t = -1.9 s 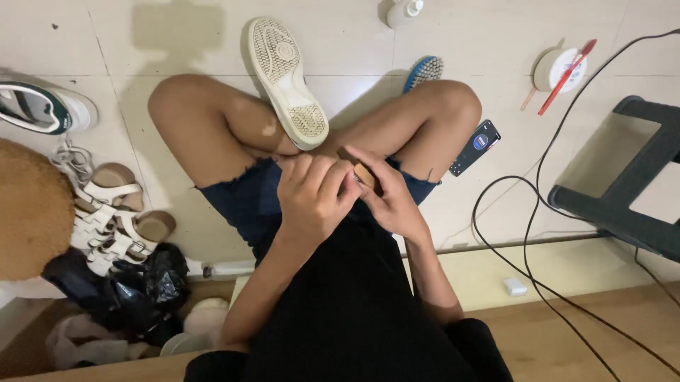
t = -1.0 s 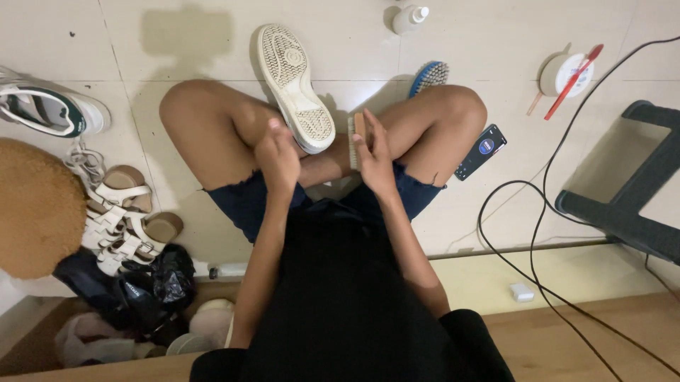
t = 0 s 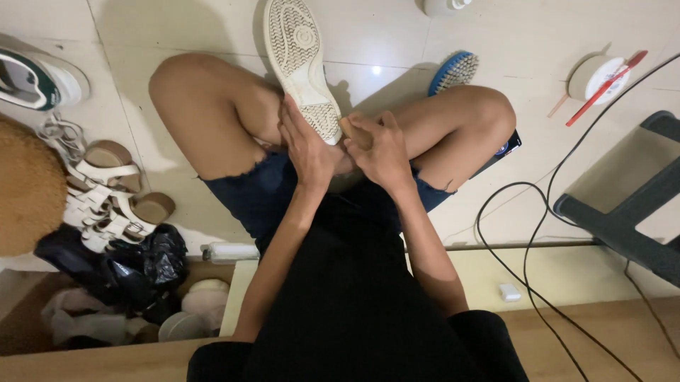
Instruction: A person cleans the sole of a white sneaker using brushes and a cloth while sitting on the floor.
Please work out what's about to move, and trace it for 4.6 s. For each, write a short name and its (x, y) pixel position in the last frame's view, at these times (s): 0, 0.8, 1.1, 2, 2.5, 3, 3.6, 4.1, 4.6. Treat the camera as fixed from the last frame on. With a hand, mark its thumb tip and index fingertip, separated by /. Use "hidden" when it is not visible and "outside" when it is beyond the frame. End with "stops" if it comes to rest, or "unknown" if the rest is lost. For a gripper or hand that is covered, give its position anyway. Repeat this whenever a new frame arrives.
white sneaker: (302, 67) (291, 61) (290, 63) (290, 59) (294, 64) (292, 65) (292, 63) (299, 61) (295, 55)
small wooden brush: (354, 131) (349, 125) (347, 123) (347, 112) (350, 123) (347, 126) (359, 135) (360, 130) (350, 126)
left hand: (337, 138)/(283, 92) (339, 140)/(286, 96) (336, 136)/(285, 96) (337, 115)/(284, 96) (343, 124)/(283, 100) (337, 130)/(284, 102) (345, 135)/(285, 99) (344, 130)/(283, 97) (343, 123)/(281, 96)
right hand: (350, 140)/(353, 121) (344, 133)/(347, 116) (340, 131)/(346, 113) (338, 116)/(345, 95) (342, 129)/(347, 107) (341, 134)/(343, 112) (355, 127)/(352, 112) (351, 136)/(359, 112) (342, 133)/(347, 108)

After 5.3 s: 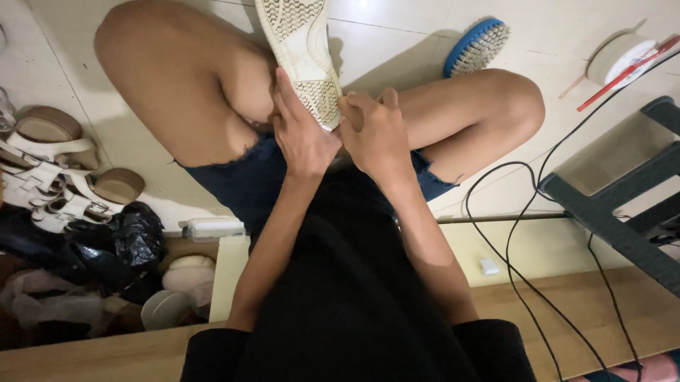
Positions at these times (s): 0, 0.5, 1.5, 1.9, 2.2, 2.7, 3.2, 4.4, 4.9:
small wooden brush: (351, 112) (351, 109) (348, 100) (360, 99) (354, 113) (343, 117) (347, 117) (346, 108) (345, 106)
left hand: (346, 108)/(278, 73) (345, 105)/(278, 75) (345, 102)/(280, 75) (348, 107)/(274, 77) (348, 110)/(276, 75) (331, 103)/(277, 77) (348, 111)/(276, 75) (342, 109)/(277, 77) (339, 103)/(278, 76)
right hand: (346, 120)/(348, 95) (345, 116)/(348, 93) (344, 107)/(347, 84) (348, 105)/(354, 83) (345, 119)/(352, 91) (341, 126)/(341, 104) (342, 122)/(349, 97) (341, 112)/(347, 90) (340, 112)/(345, 90)

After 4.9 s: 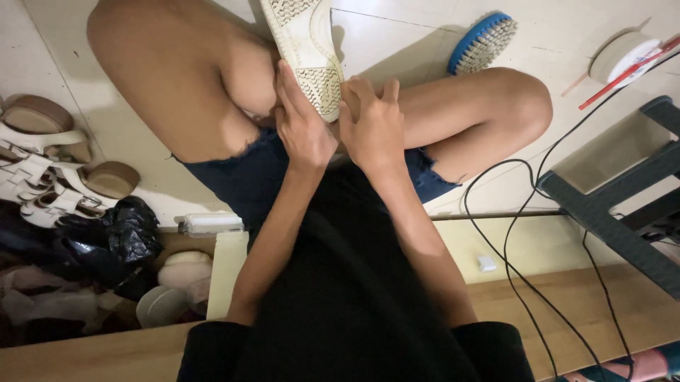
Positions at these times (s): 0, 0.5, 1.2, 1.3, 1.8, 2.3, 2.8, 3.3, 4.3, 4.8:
white sneaker: (304, 34) (300, 24) (312, 38) (316, 53) (332, 68) (346, 65) (348, 64) (346, 60) (344, 52) (342, 51)
small wooden brush: (351, 101) (347, 89) (384, 114) (389, 118) (360, 128) (372, 126) (355, 110) (333, 142) (332, 137) (347, 114)
left hand: (345, 97)/(283, 68) (340, 95)/(282, 62) (340, 122)/(275, 68) (329, 133)/(270, 72) (328, 136)/(277, 73) (326, 135)/(295, 76) (329, 134)/(304, 75) (322, 125)/(298, 75) (329, 120)/(292, 69) (327, 130)/(294, 68)
right hand: (345, 107)/(351, 84) (342, 95)/(348, 82) (370, 121)/(398, 77) (376, 123)/(398, 83) (360, 130)/(365, 95) (384, 123)/(380, 94) (349, 120)/(354, 92) (323, 154)/(329, 126) (324, 151)/(336, 135) (345, 127)/(355, 117)

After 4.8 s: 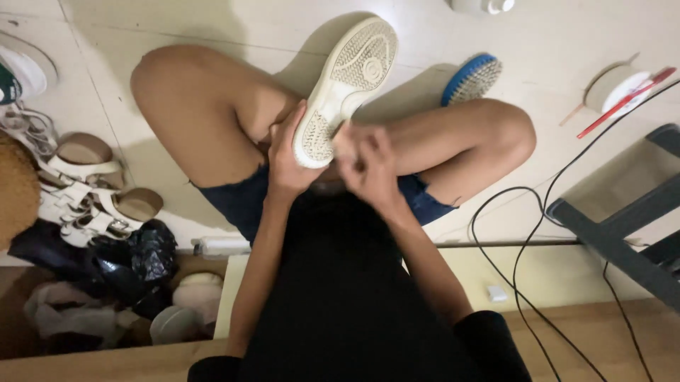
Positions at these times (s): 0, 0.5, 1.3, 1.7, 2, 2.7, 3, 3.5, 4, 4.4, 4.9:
small wooden brush: (347, 144) (320, 162) (346, 117) (322, 136) (343, 104) (339, 139) (323, 155) (336, 132) (340, 109) (326, 107) (312, 145)
left hand: (331, 158)/(300, 105) (323, 146)/(298, 104) (334, 153)/(303, 103) (319, 142)/(303, 104) (331, 153)/(303, 103) (324, 150)/(303, 104) (319, 142)/(301, 108) (330, 148)/(303, 107) (328, 152)/(305, 105) (335, 152)/(304, 108) (325, 149)/(306, 111)
right hand: (346, 155)/(356, 147) (309, 171)/(316, 154) (338, 131)/(349, 111) (316, 138)/(330, 115) (338, 103)/(353, 81) (330, 136)/(349, 118) (313, 168)/(332, 143) (327, 131)/(342, 108) (332, 111)/(354, 88) (314, 113)/(334, 89) (305, 152)/(317, 130)

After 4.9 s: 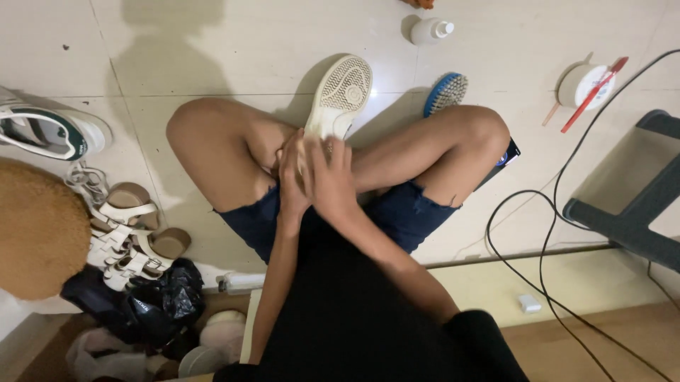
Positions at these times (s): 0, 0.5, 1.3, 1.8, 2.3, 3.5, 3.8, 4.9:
white sneaker: (335, 116) (335, 115) (337, 114) (335, 114) (337, 114) (323, 92) (324, 87) (323, 102)
small wooden brush: (310, 157) (323, 167) (333, 136) (339, 114) (320, 149) (379, 82) stops
orange cloth: (419, 3) (419, 3) (419, 3) (419, 3) (419, 3) outside (256, 91) (328, 116)
left hand: (323, 163)/(303, 133) (321, 172)/(302, 131) (329, 176)/(304, 130) (330, 174)/(304, 130) (326, 169)/(304, 130) (319, 143)/(290, 103) (321, 151)/(292, 118) (324, 158)/(293, 113)
right hand: (305, 162)/(312, 142) (318, 177)/(319, 154) (326, 150)/(328, 134) (332, 119)/(335, 107) (311, 161)/(314, 143) outside (287, 124)/(297, 109) (315, 117)/(335, 85)

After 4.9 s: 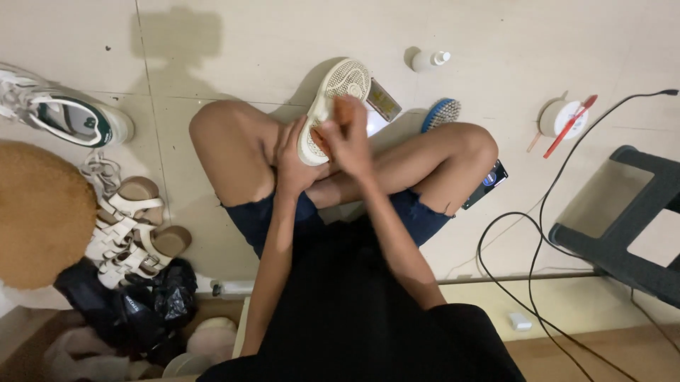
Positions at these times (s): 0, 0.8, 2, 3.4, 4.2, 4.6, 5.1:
white sneaker: (333, 109) (306, 100) (322, 101) stops
small wooden brush: (382, 101) (382, 101) (342, 153) (343, 155) stops
orange cloth: (336, 124) (337, 195) stops
left hand: (330, 161)/(305, 116) (315, 148)/(280, 114) (325, 151)/(295, 112) (330, 140)/(297, 107) stops
right hand: (325, 119)/(345, 93) (333, 152)/(337, 157) (353, 153)/(340, 137) (341, 165)/(341, 144) stops

